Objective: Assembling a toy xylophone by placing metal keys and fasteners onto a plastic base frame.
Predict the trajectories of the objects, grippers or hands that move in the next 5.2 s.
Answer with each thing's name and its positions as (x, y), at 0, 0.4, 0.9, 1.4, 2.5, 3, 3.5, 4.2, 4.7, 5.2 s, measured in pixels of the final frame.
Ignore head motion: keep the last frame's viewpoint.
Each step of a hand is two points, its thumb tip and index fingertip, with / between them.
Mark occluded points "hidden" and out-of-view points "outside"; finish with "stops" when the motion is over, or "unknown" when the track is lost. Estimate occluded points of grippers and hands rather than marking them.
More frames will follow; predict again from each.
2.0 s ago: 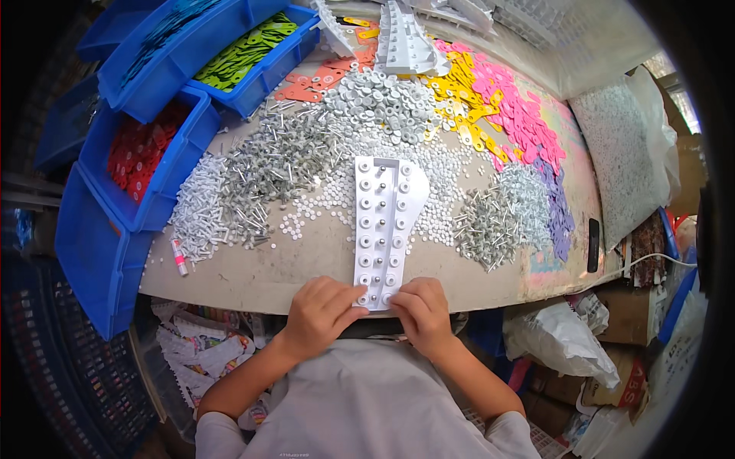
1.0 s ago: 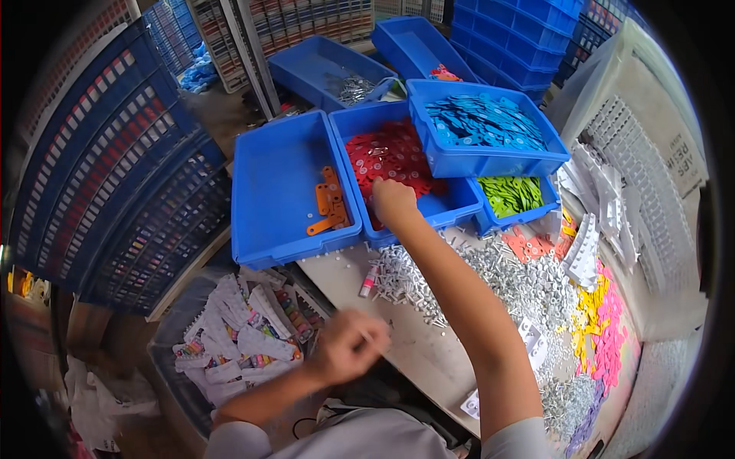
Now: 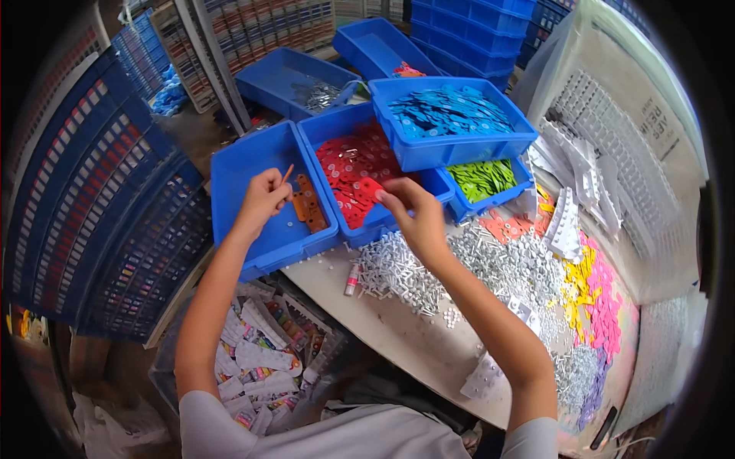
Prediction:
orange metal key: (287, 174) (421, 248) (492, 310) (521, 316) stops
red metal key: (371, 188) (524, 292) (514, 330) (513, 323) stops
blue metal key: hidden hidden hidden hidden hidden hidden hidden (432, 100) (454, 107) (510, 325)
green metal key: hidden hidden hidden hidden hidden hidden hidden (519, 192) (530, 329) (502, 343)
left hand: (294, 192)/(283, 195) (408, 257)/(410, 238) (480, 309)/(477, 306) (512, 301)/(507, 305) (510, 305)/(510, 297) (432, 117)/(432, 100) (408, 143)/(406, 140) (435, 86)/(433, 98) (448, 109)/(448, 109) (489, 322)/(489, 316)
right hand: (384, 194)/(388, 193) (528, 301)/(528, 303) (518, 335)/(523, 334) (510, 324)/(526, 308) (506, 323)/(535, 305) (514, 316)/(531, 300) (475, 183)/(482, 173) (520, 202)/(517, 200) (533, 330)/(530, 330) (500, 349)/(504, 347)

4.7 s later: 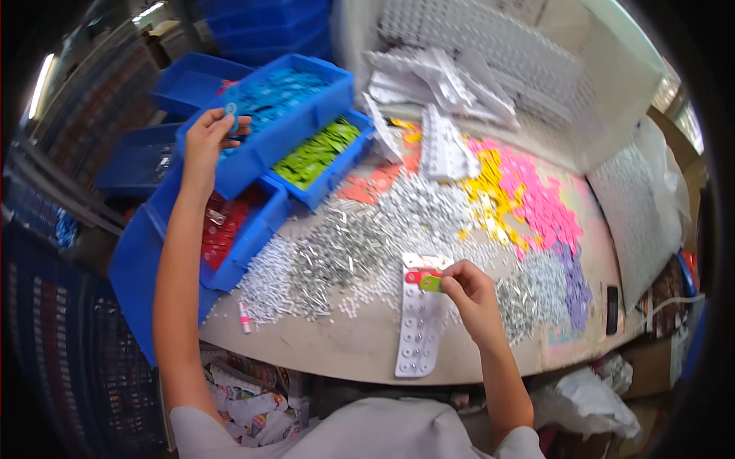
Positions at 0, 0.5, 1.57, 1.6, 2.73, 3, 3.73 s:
blue metal key: (231, 116) (409, 289) (424, 290) stops
green metal key: (432, 283) (415, 308) (422, 305) stops
salmon metal key: hidden hidden (360, 193) (360, 193) (388, 314) (381, 317) (429, 321)
yellow metal key: hidden hidden hidden hidden (454, 301) (414, 340) (418, 337)
left hand: (234, 118)/(239, 116) (390, 292)/(388, 287) (363, 206)/(366, 197) (351, 196)/(356, 188) (380, 301)/(377, 304) (382, 321)/(372, 319) (418, 323)/(413, 320)
right hand: (442, 279)/(441, 278) (422, 310)/(426, 307) (418, 306)/(438, 278) (417, 305)/(436, 278) (465, 304)/(469, 300) (422, 346)/(428, 340) (419, 339)/(440, 311)

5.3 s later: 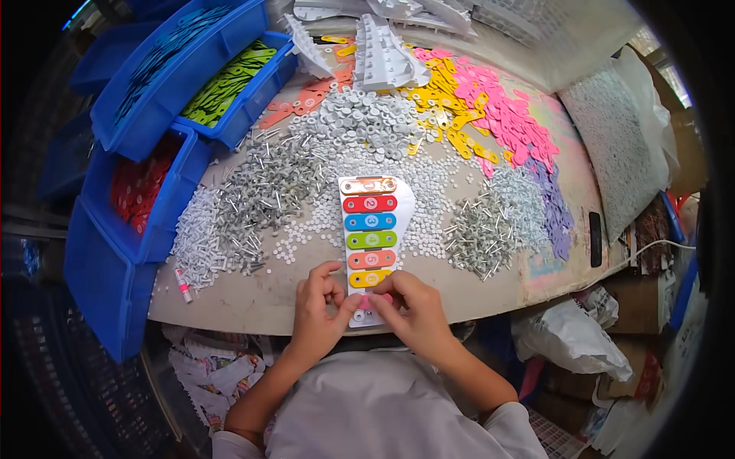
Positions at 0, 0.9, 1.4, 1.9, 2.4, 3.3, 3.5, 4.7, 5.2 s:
purple metal key: hidden hidden (539, 262) (353, 332) (370, 317) stops
left hand: (352, 295)/(337, 267) (314, 281)/(308, 261) (314, 286)/(308, 267) (352, 343)/(346, 338) (356, 314)/(342, 298) (289, 282)/(287, 283) (299, 281)/(298, 284) (316, 313)/(306, 313) (142, 235)/(162, 230)
right hand: (376, 298)/(381, 293) (557, 253)/(562, 243) (547, 250)/(539, 252) (365, 340)/(362, 322) (384, 313)/(390, 309) (513, 255)/(513, 254) (510, 255)/(510, 249) (380, 319)/(374, 309) (521, 241)/(531, 223)

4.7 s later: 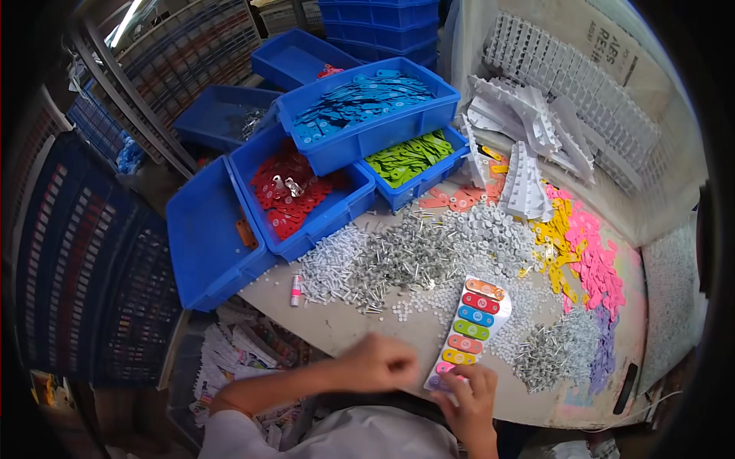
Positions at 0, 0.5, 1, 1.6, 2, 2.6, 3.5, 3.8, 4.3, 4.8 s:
small white pin: hidden hidden hidden hidden (512, 307) (502, 293) stops
small white pin: hidden hidden hidden hidden hidden (406, 282) (474, 281) stops
left hand: (408, 364)/(399, 361) (299, 233)/(314, 239) (326, 281)/(335, 279) (339, 296)/(335, 295) (335, 296)/(333, 296) (391, 280)/(389, 282) (471, 280)/(469, 281) (470, 282)/(461, 279) (471, 283)/(462, 283) (370, 286)/(370, 284)
right hand: (446, 391)/(449, 379) (569, 370)/(581, 357) (575, 365)/(579, 360) (582, 361)/(585, 353) (509, 314)/(514, 311) (501, 295)/(507, 294) (494, 293)/(497, 303) (493, 293)/(497, 302) (493, 294)/(502, 304) (582, 343)/(587, 338)

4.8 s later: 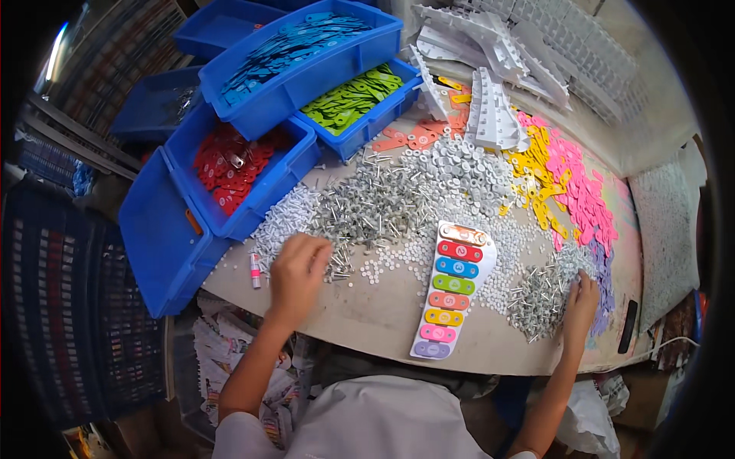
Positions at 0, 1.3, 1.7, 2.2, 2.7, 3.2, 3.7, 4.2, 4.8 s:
small white pin: hidden (381, 256) (441, 243) stops
small white pin: hidden hidden hidden hidden hidden hidden hidden (547, 271) (480, 263)
left hand: (329, 251)/(328, 248) (371, 248)/(369, 246) (433, 238)/(436, 240) (443, 242)/(437, 235) (444, 243)/(426, 237) (385, 283)/(388, 273) (292, 256)/(290, 251) (301, 243)/(298, 242) (293, 240)/(288, 239)
right hand: (577, 281)/(582, 275) (476, 251)/(475, 256) (475, 250)/(475, 253) (470, 250)/(494, 242) (460, 252)/(475, 242) (558, 267)/(562, 263) (573, 284)/(574, 290) (545, 279)/(546, 269) (479, 264)/(485, 260)

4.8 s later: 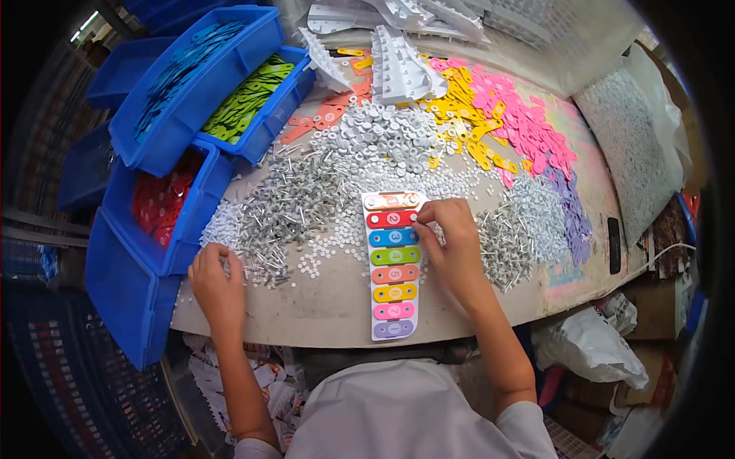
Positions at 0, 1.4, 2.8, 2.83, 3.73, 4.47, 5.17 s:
small white pin: hidden hidden hidden hidden (437, 275) (415, 253) (418, 253)
left hand: (232, 256)/(227, 256) (382, 232)/(371, 211) (248, 271)/(242, 273) (251, 272)/(245, 274) (371, 256)/(374, 253) (376, 255)/(363, 233) (390, 253)/(379, 242)
right hand: (422, 225)/(427, 220) (404, 235)/(419, 207) (551, 218)/(554, 215) (551, 218)/(554, 215) (443, 287)/(444, 279) (415, 255)/(426, 252) (416, 248)/(418, 251)

